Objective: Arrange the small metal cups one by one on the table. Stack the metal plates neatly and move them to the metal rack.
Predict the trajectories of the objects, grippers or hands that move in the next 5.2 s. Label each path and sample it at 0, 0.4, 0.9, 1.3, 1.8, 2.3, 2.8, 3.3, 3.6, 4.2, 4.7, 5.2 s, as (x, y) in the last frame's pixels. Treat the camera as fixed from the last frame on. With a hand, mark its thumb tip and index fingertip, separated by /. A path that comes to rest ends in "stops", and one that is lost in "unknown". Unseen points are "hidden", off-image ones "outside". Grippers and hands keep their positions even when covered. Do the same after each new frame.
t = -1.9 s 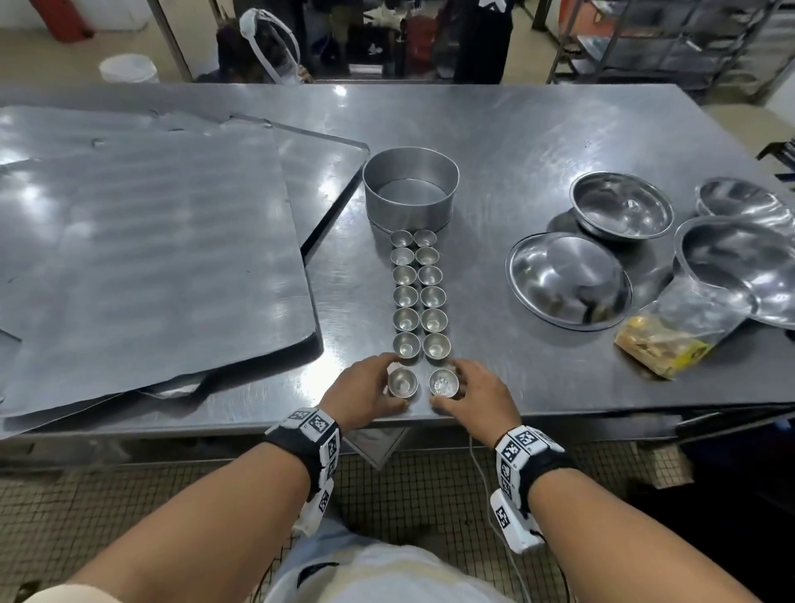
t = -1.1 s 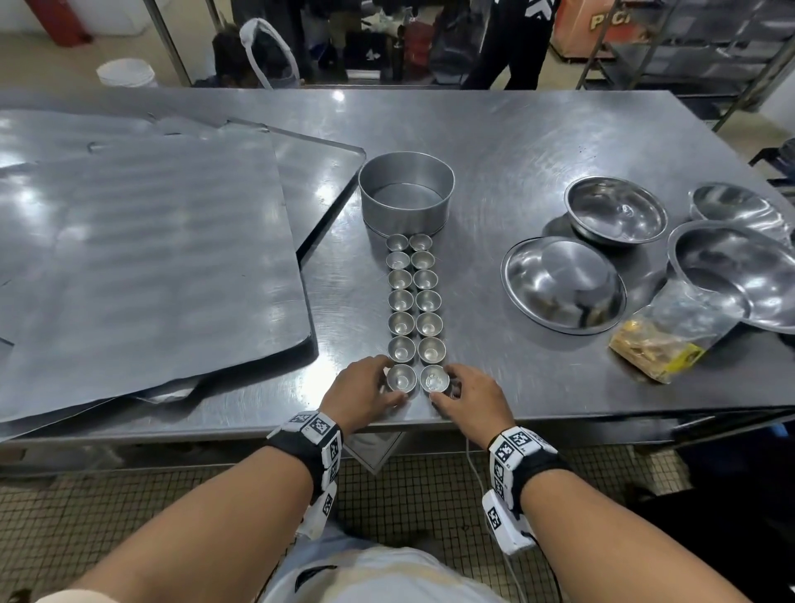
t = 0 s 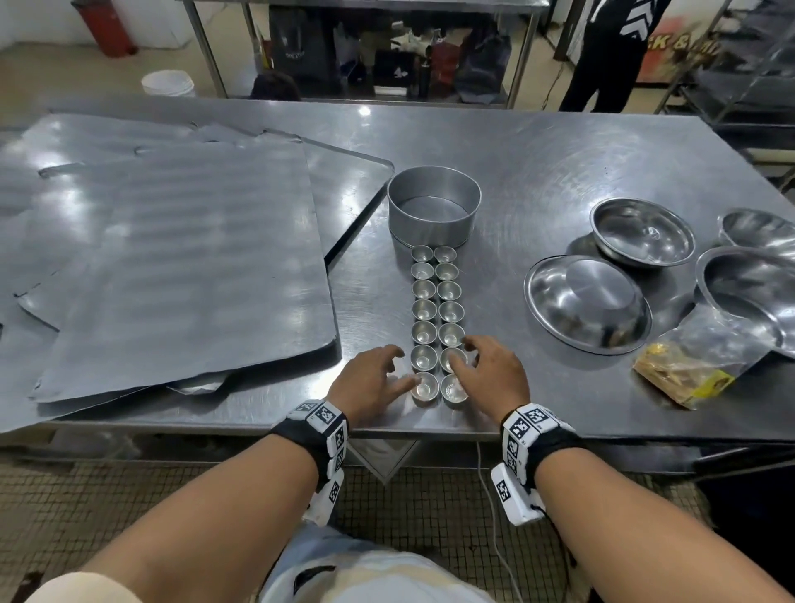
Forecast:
flat metal baking tray: (199, 264) (199, 264) (190, 253) (193, 253) (198, 251) (190, 257) (156, 262) (168, 267) (177, 271) (176, 274) (183, 302) (183, 302)
flat metal baking tray: (348, 193) (348, 193) (348, 193) (348, 193) (348, 193) (348, 193) (309, 197) (267, 190) (267, 190) (267, 190) (265, 218) (272, 215)
flat metal baking tray: (81, 205) (81, 205) (81, 205) (81, 205) (81, 205) (81, 205) (81, 205) (81, 205) (81, 205) (35, 238) outside outside
left hand: (419, 376)/(404, 350) (281, 312)/(269, 298) (119, 306)/(84, 290) (115, 297)/(88, 297) (116, 292)/(91, 298) (74, 299)/(61, 289) (62, 313)/(57, 291) (81, 338)/(49, 298) (52, 361)/(14, 342) (45, 356)/(41, 342) outside/(9, 350) (64, 382)/(29, 355)
right hand: (451, 351)/(459, 341) (345, 297)/(359, 286) (293, 299)/(323, 280) (284, 289)/(325, 275) (296, 292)/(317, 277) (287, 296)/(319, 279) (228, 362)/(267, 347) (240, 373)/(305, 356) (232, 372)/(297, 367) (237, 378)/(300, 367) (234, 420)/(309, 407) (247, 409)/(313, 404)

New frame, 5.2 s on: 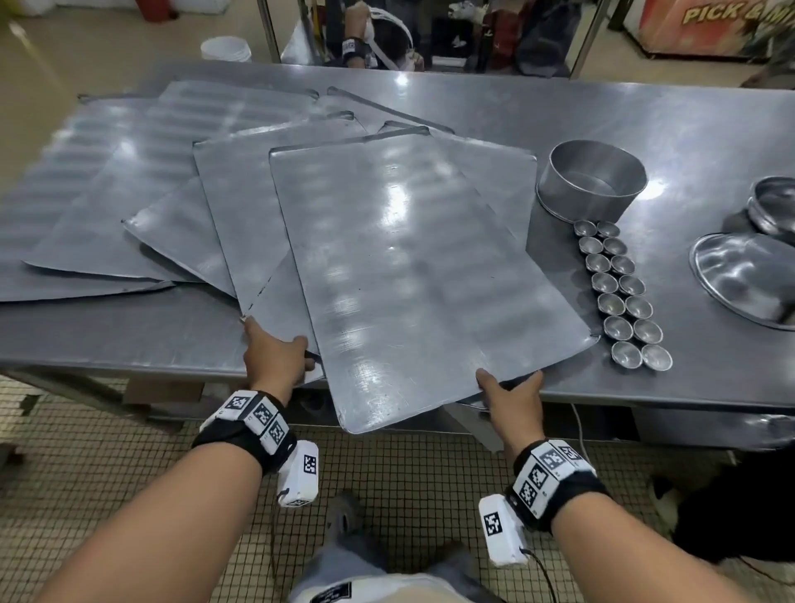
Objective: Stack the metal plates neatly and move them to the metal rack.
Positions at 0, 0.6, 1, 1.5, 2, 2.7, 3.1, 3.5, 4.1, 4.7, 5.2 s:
flat metal baking tray: (412, 267) (413, 269) (408, 268) (388, 262) (400, 216) (415, 207) (414, 211) (416, 211) (421, 211) (427, 255) (431, 283)
flat metal baking tray: (494, 184) (498, 179) (376, 357) (376, 357) (376, 357) (376, 357) (376, 357) (376, 357) (376, 357) (417, 417) (444, 451)
left hand: (299, 341)/(262, 315) (328, 334)/(289, 320) (327, 332)/(293, 330) (286, 310)/(260, 320) (297, 246)/(270, 251) (317, 223)/(299, 228) (310, 237)/(284, 248) (308, 251)/(289, 260) (304, 277)/(290, 263) (308, 344)/(278, 313) (382, 480)/(355, 383)
right hand: (481, 369)/(526, 368) (525, 309)/(553, 287) (520, 305)/(553, 278) (489, 304)/(511, 295) (494, 292)/(522, 287) (487, 287)/(508, 291) (492, 307)/(509, 306) (501, 320)/(503, 324) (500, 328)/(523, 311) (537, 371)/(546, 352) (532, 384)/(548, 353)

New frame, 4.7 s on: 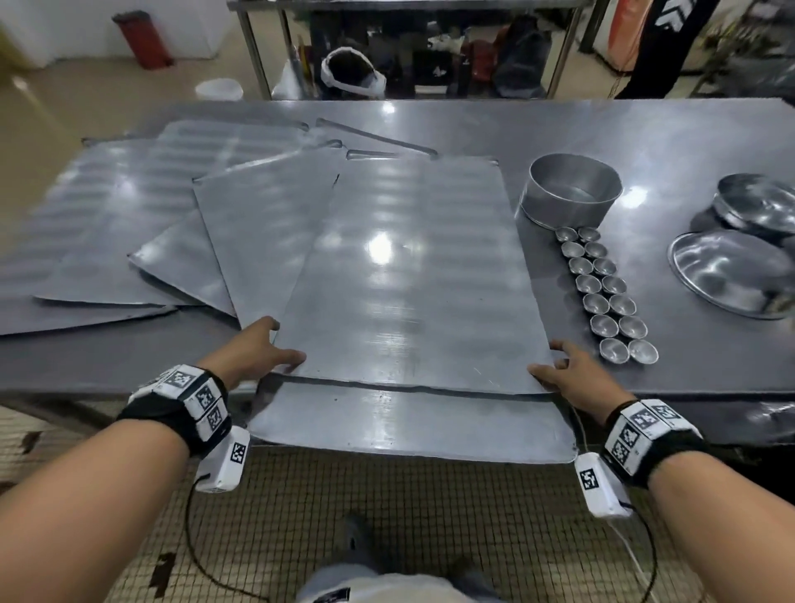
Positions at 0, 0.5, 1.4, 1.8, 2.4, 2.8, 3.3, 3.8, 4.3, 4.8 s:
flat metal baking tray: (416, 265) (420, 290) (398, 312) (395, 312) (419, 335) (426, 334) (434, 332) (387, 304) (118, 279) outside
flat metal baking tray: (416, 423) (443, 453) (415, 466) (413, 464) (448, 512) (450, 515) (460, 514) (431, 482) (267, 452) (54, 490)
left hand: (306, 355)/(277, 328) (382, 478)/(353, 389) (383, 484)/(363, 474) (320, 404)/(290, 379) (314, 434)/(289, 435) (325, 415)/(308, 417) (319, 416)/(308, 427) (258, 413)/(250, 432) outside outside
right hand: (529, 370)/(535, 352) (522, 380)/(538, 353) (464, 476)/(467, 462) (512, 404)/(540, 382) (550, 407)/(552, 403) (556, 395)/(556, 395) (572, 385)/(566, 392) (541, 331)/(537, 338) (335, 257)/(353, 256) (54, 248)/(74, 259)

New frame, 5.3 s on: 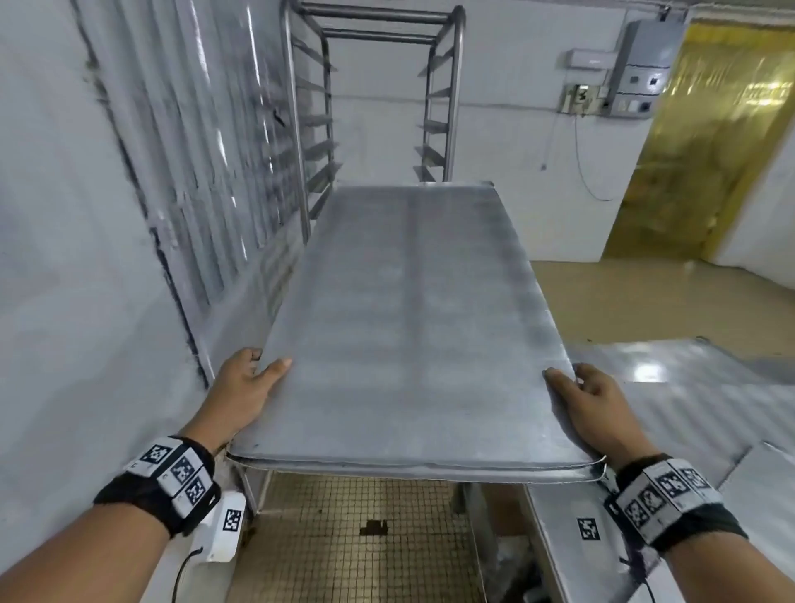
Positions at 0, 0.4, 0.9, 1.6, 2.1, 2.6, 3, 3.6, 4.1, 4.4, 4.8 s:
flat metal baking tray: (416, 317) (371, 335) (375, 344) (373, 335) (379, 326) (376, 322) (374, 311) (375, 293) (374, 286) stops
flat metal baking tray: (416, 474) (372, 449) (361, 422) (361, 392) (382, 371) (379, 369) (369, 352) hidden hidden hidden hidden
left hand: (288, 358)/(281, 362) (252, 363)/(243, 373) (268, 350)/(249, 352) (284, 332)/(274, 334) (314, 327)/(302, 328) (320, 321)/(298, 326) (322, 309)/(303, 316) (325, 292)/(312, 297) (344, 301)/(325, 293) (343, 318)/(331, 300) (344, 314)/(344, 306)
right hand: (549, 367)/(550, 380) (485, 355)/(491, 375) (462, 352)/(468, 371) (449, 336)/(456, 343) (442, 323)/(456, 332) (435, 323)/(451, 327) (421, 313)/(438, 318) (418, 297)/(432, 301) (400, 306)/(414, 295) (399, 317)/(410, 304) (400, 311)/(400, 305)

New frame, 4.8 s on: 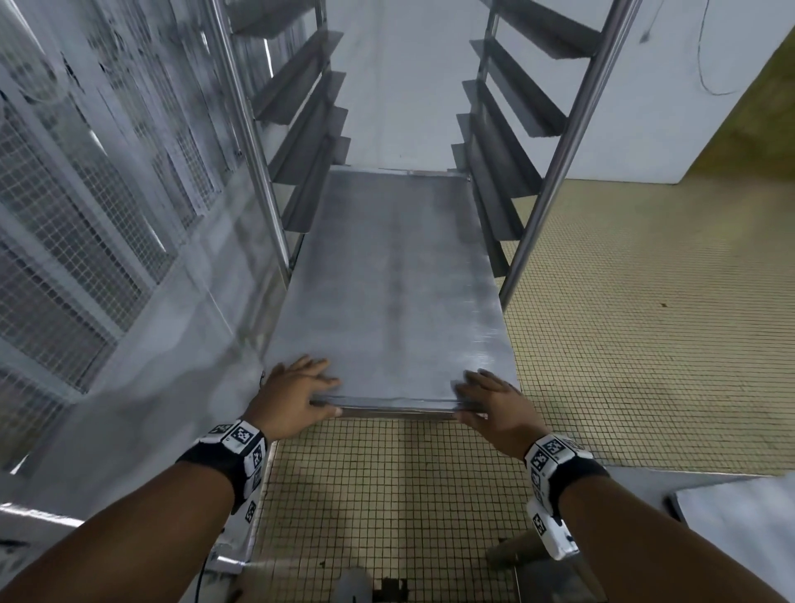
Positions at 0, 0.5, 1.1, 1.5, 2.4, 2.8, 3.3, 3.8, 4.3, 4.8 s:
flat metal baking tray: (395, 283) (398, 257) (397, 230) (398, 218) (404, 210) (404, 210) hidden hidden hidden hidden
left hand: (342, 410)/(342, 377) (344, 357)/(348, 336) (369, 306)/(363, 289) (371, 284)/(367, 267) (388, 324)/(384, 301) (544, 455)/(546, 442) outside outside outside outside
right hand: (456, 410)/(453, 381) (446, 361)/(444, 346) (433, 292)/(437, 288) (428, 277)/(437, 267) (437, 343)/(444, 344) (598, 488)/(608, 489) outside unknown

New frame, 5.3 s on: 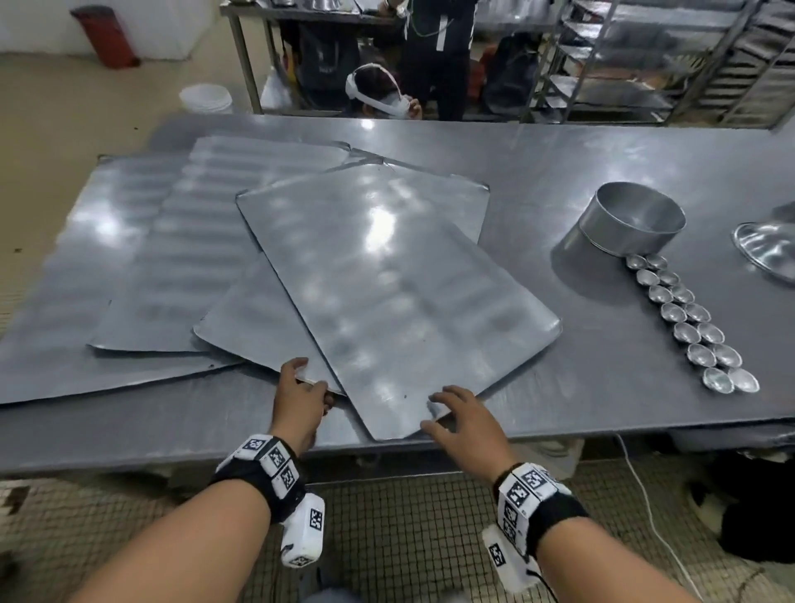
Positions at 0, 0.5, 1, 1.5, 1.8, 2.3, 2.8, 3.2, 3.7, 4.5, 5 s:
flat metal baking tray: (391, 288) (403, 306) (355, 301) (313, 294) (313, 295) (310, 297) (312, 305) (317, 310) (318, 315) (381, 278) (378, 290)
flat metal baking tray: (255, 323) (247, 340) (448, 240) (448, 240) (448, 240) (448, 240) (448, 240) (448, 240) (448, 240) hidden hidden
left hand: (320, 386)/(310, 362) (368, 405)/(329, 383) (294, 392)/(250, 378) (219, 379)/(175, 368) (225, 367)/(189, 362) (209, 331)/(184, 322) (222, 302)/(201, 294) (230, 286)/(211, 285) (229, 287)/(209, 281) (305, 221)/(287, 202) (309, 227)/(296, 215)
right hand: (423, 420)/(430, 394) (481, 395)/(484, 378) (441, 364)/(448, 346) (413, 364)/(436, 337) (412, 363)/(442, 336) (403, 346)/(436, 317) (391, 296)/(419, 275) (381, 263)/(408, 245) (400, 281)/(405, 267) (458, 274)/(481, 266) (459, 276)/(470, 272)

